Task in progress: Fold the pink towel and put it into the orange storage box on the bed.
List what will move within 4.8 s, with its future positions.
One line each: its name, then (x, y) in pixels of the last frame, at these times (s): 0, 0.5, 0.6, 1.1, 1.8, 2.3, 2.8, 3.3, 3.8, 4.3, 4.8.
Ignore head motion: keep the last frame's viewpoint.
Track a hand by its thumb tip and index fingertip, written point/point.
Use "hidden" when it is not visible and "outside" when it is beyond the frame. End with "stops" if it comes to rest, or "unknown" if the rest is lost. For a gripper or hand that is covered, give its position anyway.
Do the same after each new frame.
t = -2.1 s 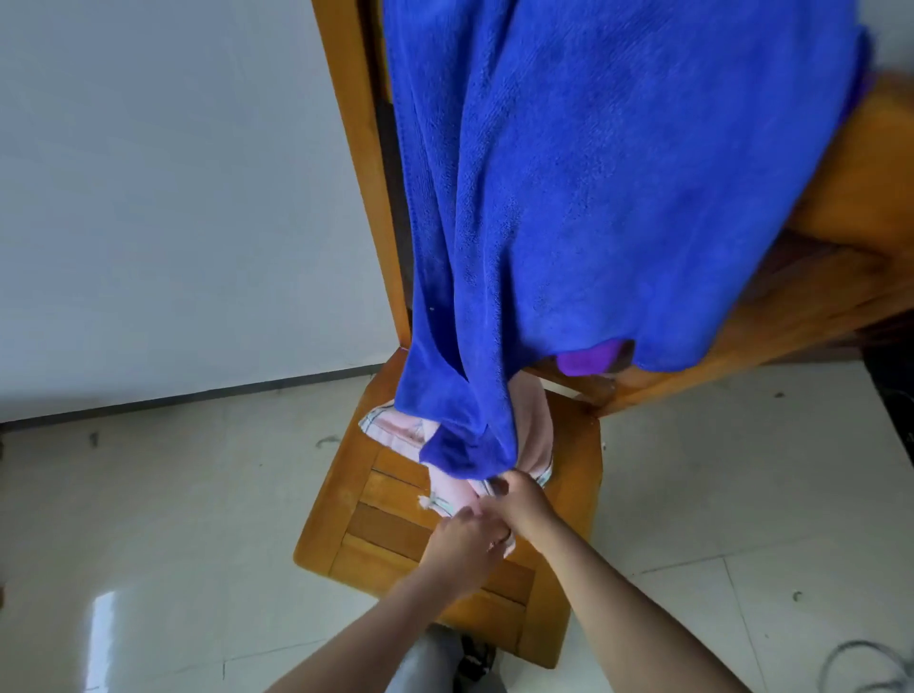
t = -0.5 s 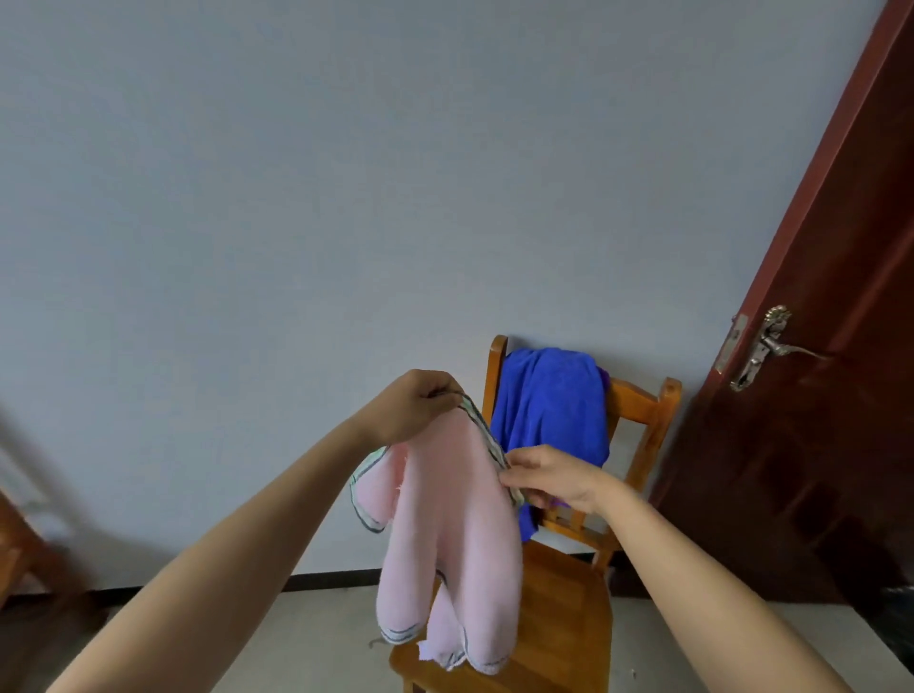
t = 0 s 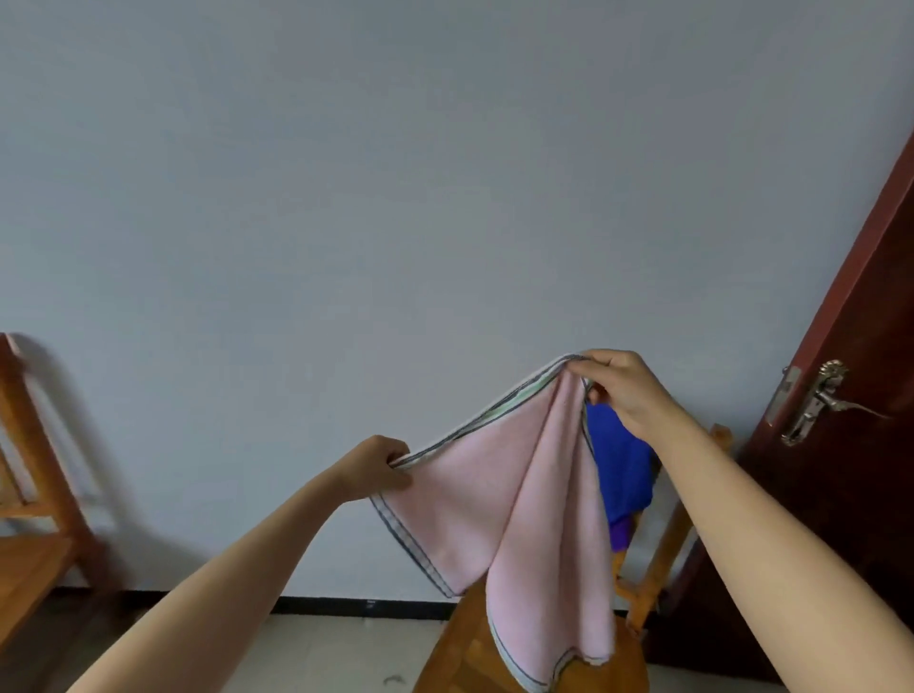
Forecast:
pink towel with striped edges: (521, 507) (421, 546) (387, 576) (381, 611) (358, 566) (355, 522) (306, 465) (471, 442) (670, 618) outside outside
left hand: (405, 482)/(394, 473) (407, 419)/(400, 421) (423, 442)/(413, 444) (393, 459)/(394, 466) (367, 487)/(358, 473) (249, 537)/(245, 537) (209, 402)/(224, 408) (424, 440)/(419, 436) (645, 683)/(628, 686) outside outside
right hand: (564, 365)/(558, 373) (540, 435)/(534, 425) (499, 435)/(490, 425) (424, 446)/(416, 437) (393, 428)/(389, 428) (433, 381)/(433, 380) (436, 335)/(440, 336) (546, 319)/(554, 321) (664, 483)/(669, 487) (666, 583)/(671, 585) (577, 593)/(582, 594)

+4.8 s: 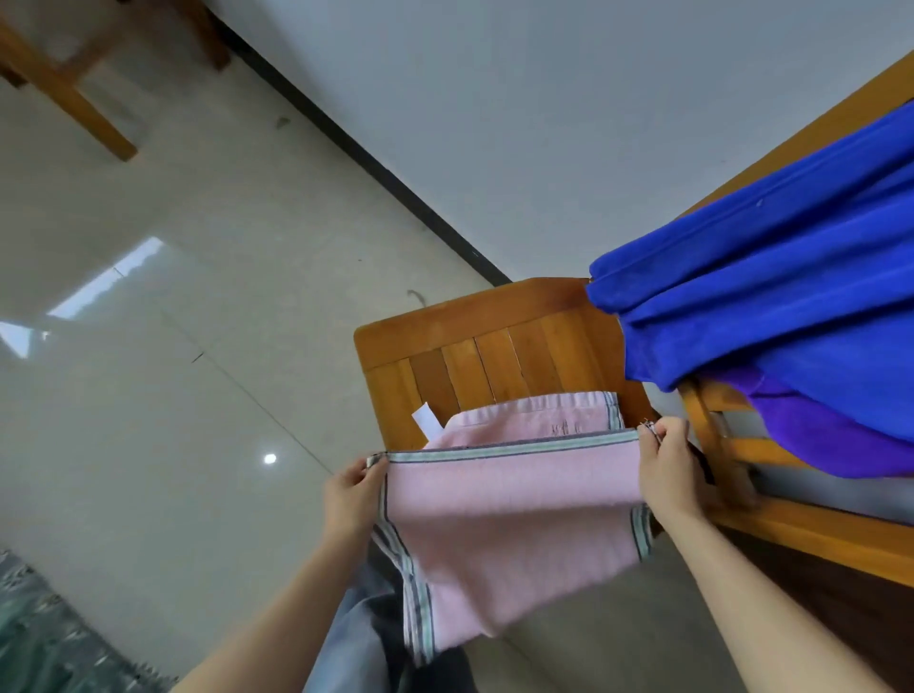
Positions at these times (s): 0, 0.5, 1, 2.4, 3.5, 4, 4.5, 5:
pink towel with striped edges: (507, 517) (518, 503) (545, 510) (500, 484) (483, 471) (478, 444) (467, 418) (466, 418)
left hand: (386, 456)/(398, 463) (417, 459)/(420, 481) (485, 503)/(488, 495) (365, 409)/(376, 403) (342, 579)/(349, 570) (349, 422)/(354, 410) (351, 365)/(354, 353) (396, 436)/(401, 387)
right hand: (648, 427)/(654, 433) (601, 405)/(610, 403) (584, 427)/(601, 385) (609, 387)/(609, 384) (628, 561)/(632, 569) (606, 414)/(605, 420) (582, 365)/(584, 370) (543, 446)/(541, 409)

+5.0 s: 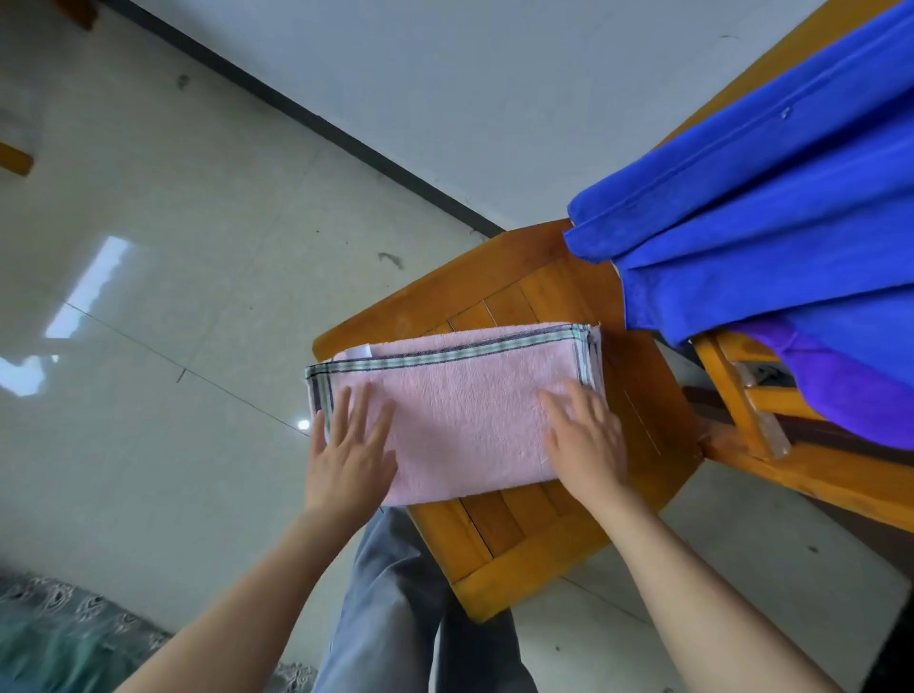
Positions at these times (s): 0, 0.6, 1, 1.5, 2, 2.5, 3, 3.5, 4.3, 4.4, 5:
pink towel with striped edges: (460, 414) (463, 416) (557, 458) (505, 437) (488, 441) (484, 437) (488, 435) (593, 535) hidden hidden hidden
left hand: (387, 450)/(382, 395) (418, 513)/(413, 450) (449, 474)/(440, 420) (412, 409)/(428, 415) (429, 434)/(408, 390) (459, 544)/(469, 437) (440, 515)/(463, 452) (497, 578)/(539, 543) unknown
right hand: (551, 426)/(542, 385) (583, 434)/(595, 429) (664, 490)/(677, 497) (462, 466)/(468, 473) (499, 509)/(502, 476) (519, 559)/(508, 458) (525, 521)/(516, 489) (673, 596)/(637, 572) unknown

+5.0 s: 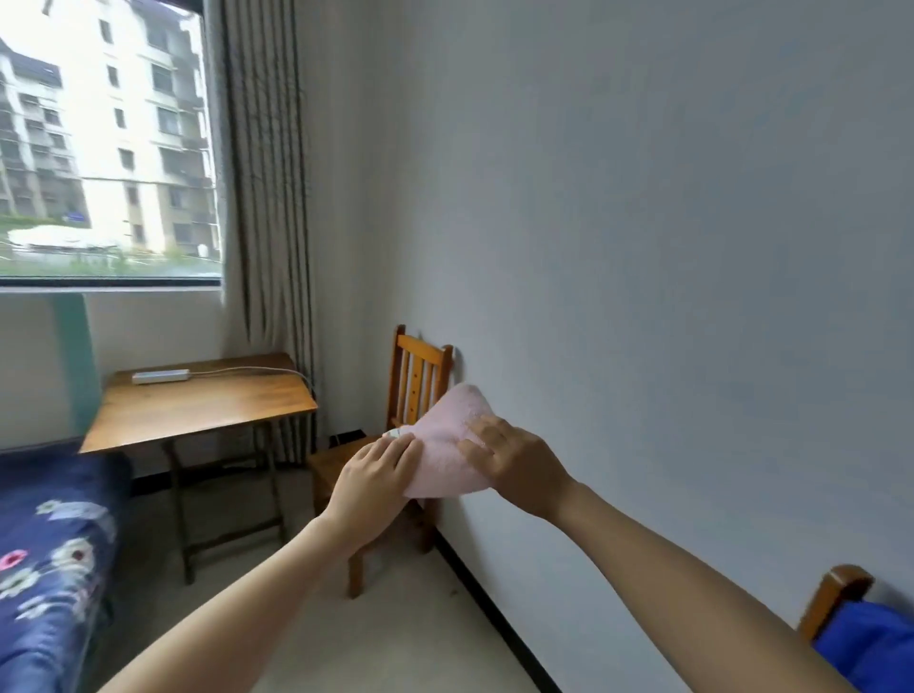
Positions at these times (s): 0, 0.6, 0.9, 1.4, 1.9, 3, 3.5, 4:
pink towel with striped edges: (446, 447) (66, 519) (21, 505) (79, 517) outside outside outside outside
left hand: (412, 482)/(417, 444) outside outside (55, 575)/(46, 517) outside outside outside outside
right hand: (491, 477)/(462, 436) (110, 505)/(73, 495) (81, 481)/(50, 477) (139, 503)/(108, 480) (50, 514)/(2, 493) (6, 477)/outside outside outside

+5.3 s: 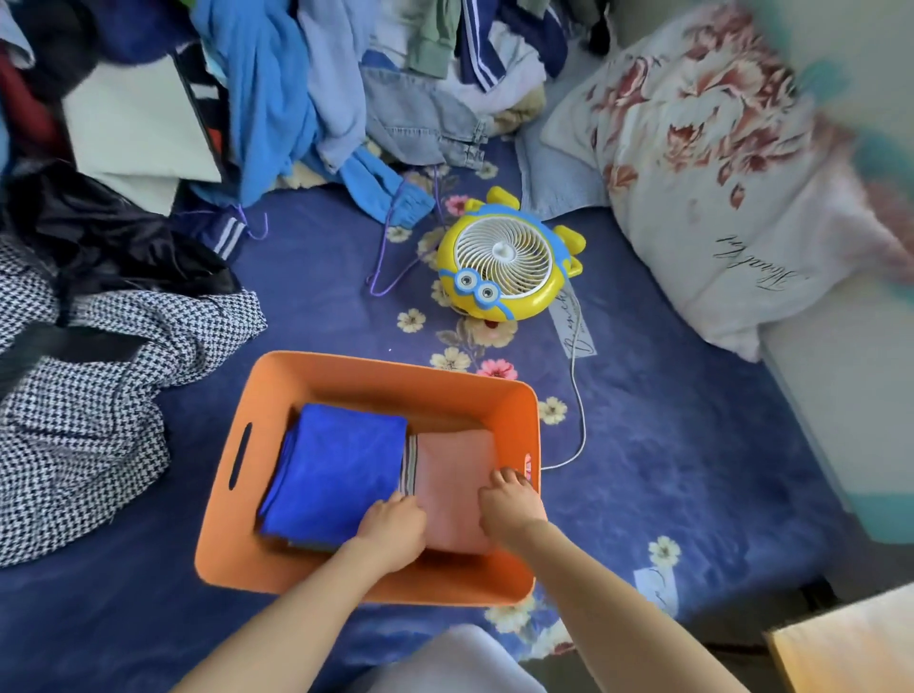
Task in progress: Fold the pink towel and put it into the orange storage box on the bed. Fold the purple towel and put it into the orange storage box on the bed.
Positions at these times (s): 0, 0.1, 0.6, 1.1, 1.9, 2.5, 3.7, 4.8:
left hand: (415, 520)/(413, 513) (407, 510)/(405, 505) (371, 443)/(373, 415) (305, 494)/(295, 462) outside unknown
right hand: (490, 508)/(486, 486) (497, 498)/(492, 480) (512, 436)/(503, 413) (496, 387)/(471, 353) outside unknown

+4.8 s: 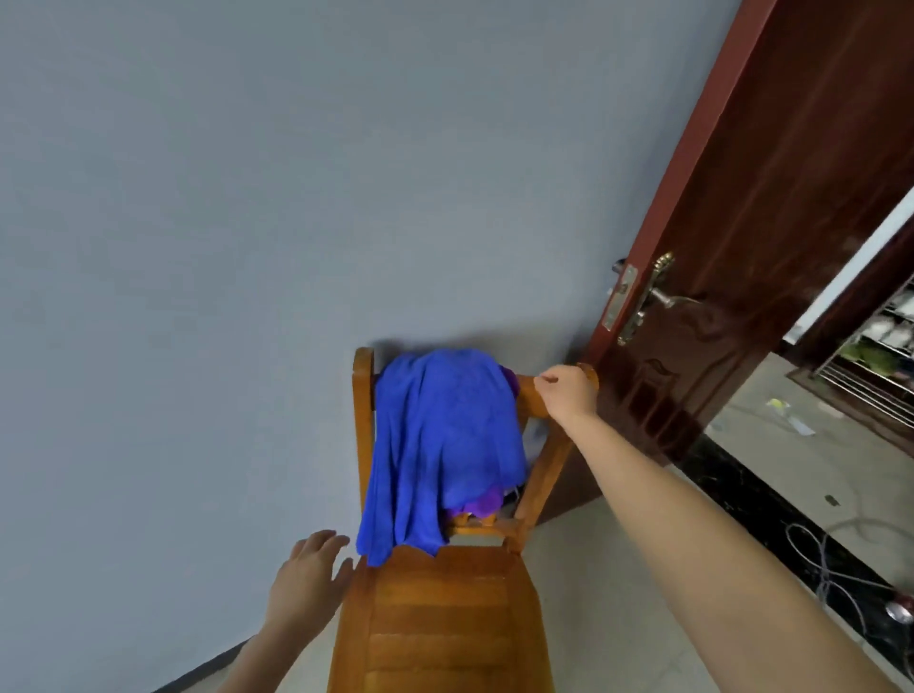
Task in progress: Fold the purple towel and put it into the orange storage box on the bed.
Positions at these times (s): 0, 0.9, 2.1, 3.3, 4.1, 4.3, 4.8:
purple towel: (483, 503) (513, 358) (446, 443) (420, 461) (423, 433) (384, 527) (245, 690)
large blue towel: (440, 440) (470, 456) (504, 658) stops
left hand: (353, 547)/(352, 524) (376, 453)/(367, 432) (422, 384)/(411, 377) (419, 421)/(382, 371) (229, 529)/(226, 509) (220, 497)/(225, 496) (161, 570)/(184, 578)
right hand: (542, 380)/(540, 399) (510, 302)/(506, 311) (515, 285)/(504, 297) (454, 333)/(458, 339) (516, 281)/(515, 303) (407, 402)/(401, 382) (202, 598)/(196, 542)

